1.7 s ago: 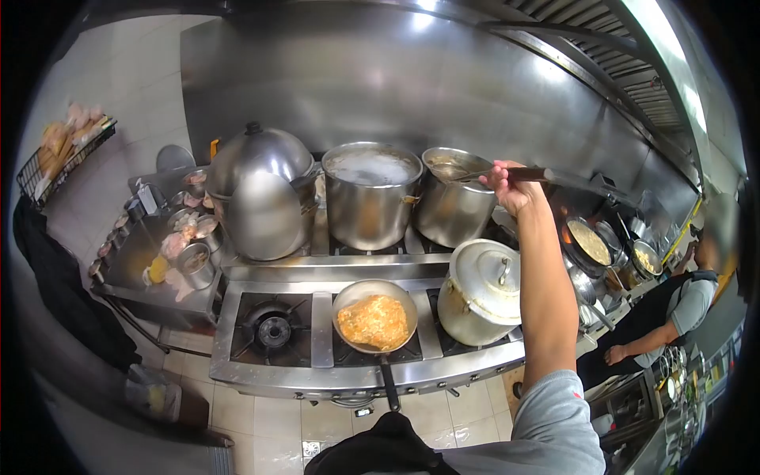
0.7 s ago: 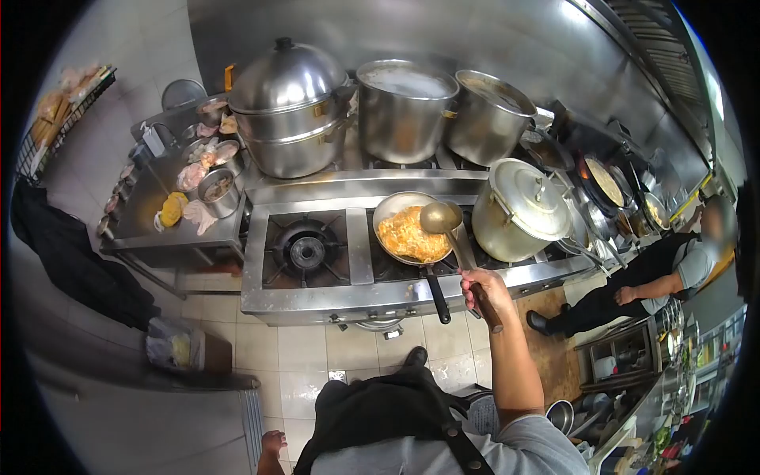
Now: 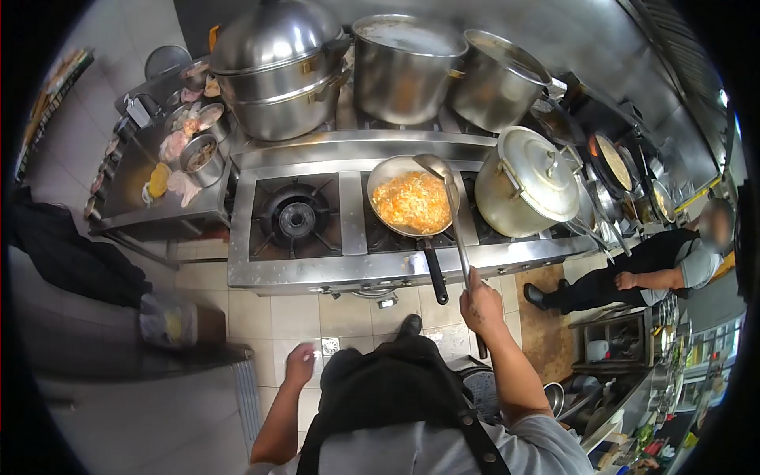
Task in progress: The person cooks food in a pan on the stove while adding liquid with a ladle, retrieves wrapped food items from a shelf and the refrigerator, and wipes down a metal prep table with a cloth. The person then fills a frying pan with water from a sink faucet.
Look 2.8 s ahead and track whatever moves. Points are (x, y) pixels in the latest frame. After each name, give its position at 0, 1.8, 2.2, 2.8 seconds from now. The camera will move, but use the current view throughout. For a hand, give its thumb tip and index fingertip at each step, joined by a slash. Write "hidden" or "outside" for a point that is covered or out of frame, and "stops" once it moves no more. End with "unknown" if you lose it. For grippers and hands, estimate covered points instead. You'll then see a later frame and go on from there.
metal ladle with wooden handle: (462, 252) hidden (567, 77) (475, 224)

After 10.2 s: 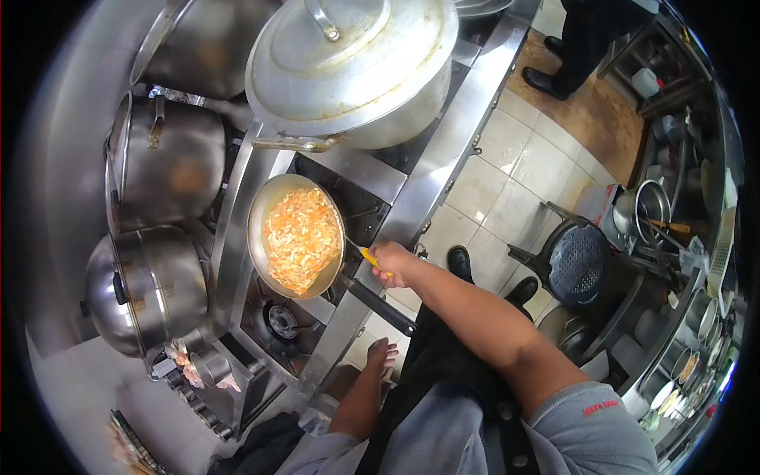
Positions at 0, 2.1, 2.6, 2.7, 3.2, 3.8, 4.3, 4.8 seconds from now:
left hand: (388, 334)/(389, 335) (386, 416)/(381, 412) (346, 453)/(342, 452) (344, 454)/(341, 452) (346, 448)/(345, 448) (342, 440)/(344, 441) (215, 411)/(217, 410) (219, 371)/(215, 374)
right hand: (370, 245)/(371, 259) (725, 319)/(729, 292) outside outside/(298, 472) (281, 444)/(282, 440) (247, 417)/(248, 411) (233, 414)/(233, 408) (221, 407)/(226, 403)

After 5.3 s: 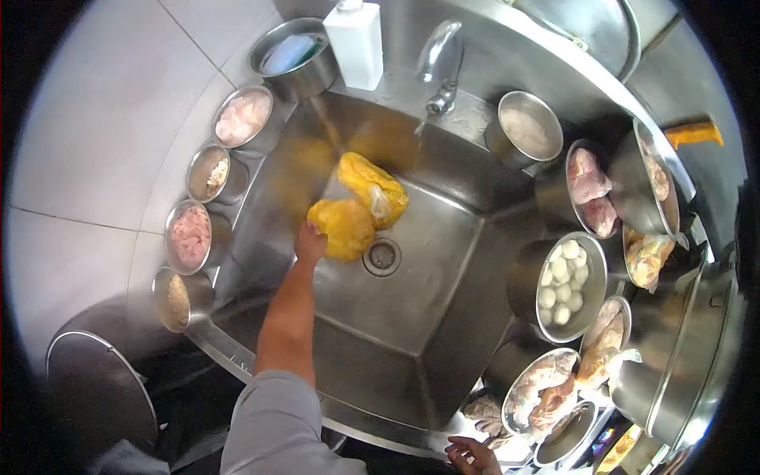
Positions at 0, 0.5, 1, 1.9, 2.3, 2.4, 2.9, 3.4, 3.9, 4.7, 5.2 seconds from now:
long yellow bag of food: (374, 188) (374, 188) (374, 188) (367, 215) (369, 282) (377, 329) (578, 448) (575, 357) (561, 365) stops
round yellow bag of food: (341, 228) (320, 270) (319, 279) (319, 279) (319, 279) (319, 279) (319, 279) (319, 279) (319, 279) (332, 279) (492, 369)
left hand: (320, 231)/(314, 223) (301, 270)/(297, 267) (358, 229)/(348, 212) (358, 212)/(355, 204) (332, 269)/(338, 249) (329, 317)/(338, 293) outside (584, 363)/(561, 331) (381, 284)/(360, 262) (322, 274)/(315, 278) (427, 395)/(396, 387)
right hand: (454, 455)/(452, 439) (465, 465)/(468, 447) (472, 474)/(477, 460) (484, 468)/(491, 453) outside/(451, 459) outside/(460, 434) (579, 455)/(587, 403) (598, 395)/(611, 368) outside/(590, 473) outside outside

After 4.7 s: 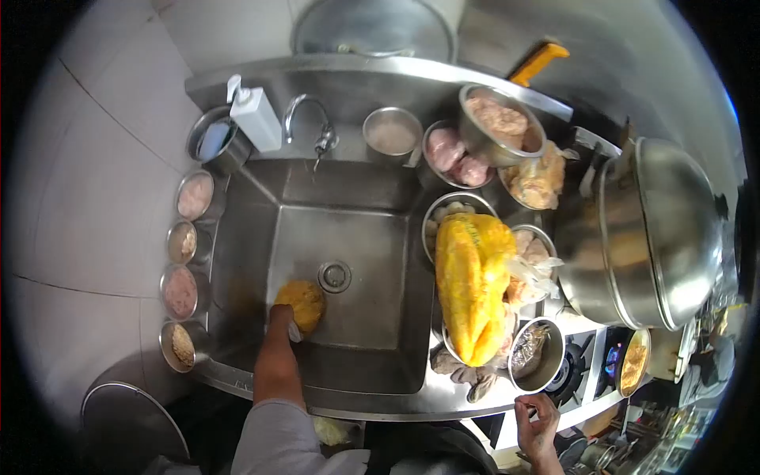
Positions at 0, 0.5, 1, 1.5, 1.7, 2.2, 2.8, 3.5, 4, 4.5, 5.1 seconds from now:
round yellow bag of food: (300, 306) (340, 269) (520, 228) (511, 212) stops
left hand: (290, 305)/(287, 310) (285, 266)/(282, 276) (529, 180)/(506, 184) (574, 321)/(568, 310) (470, 453)/(461, 456) outside outside unknown
right hand: (520, 403)/(523, 399) (550, 426)/(554, 420) (569, 453)/(571, 451) (591, 450)/(592, 449) (595, 453)/(597, 449) outside outside outside/(561, 472) outside/(490, 467) outside outside

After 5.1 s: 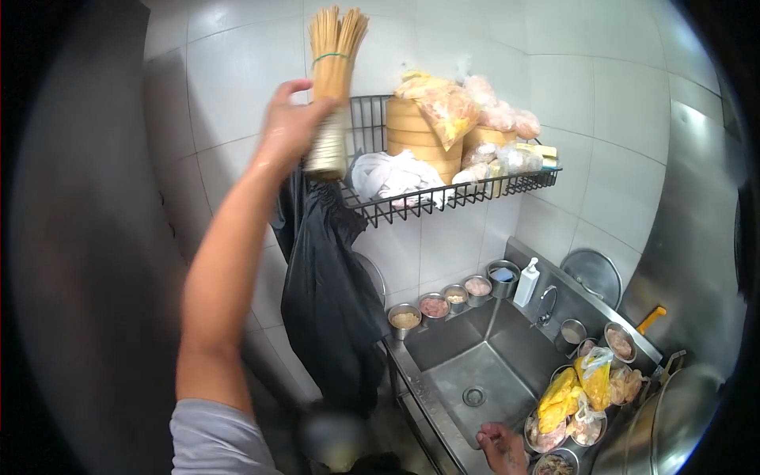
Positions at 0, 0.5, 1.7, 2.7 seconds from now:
bamboo wok brush: (331, 95) (379, 154) stops
plastic-wrapped whitish food roll: (519, 159) (519, 159) (501, 275) (467, 304)
small wrapped pale yellow food packet: (494, 177) (494, 177) (494, 177) (486, 291)
left hand: (336, 102)/(309, 88) (399, 162)/(377, 149) (497, 287)/(493, 263) (449, 278)/(477, 280)
right hand: (483, 435)/(487, 428) (495, 345)/(501, 332) (483, 264)/(499, 254) (473, 267)/(497, 270)

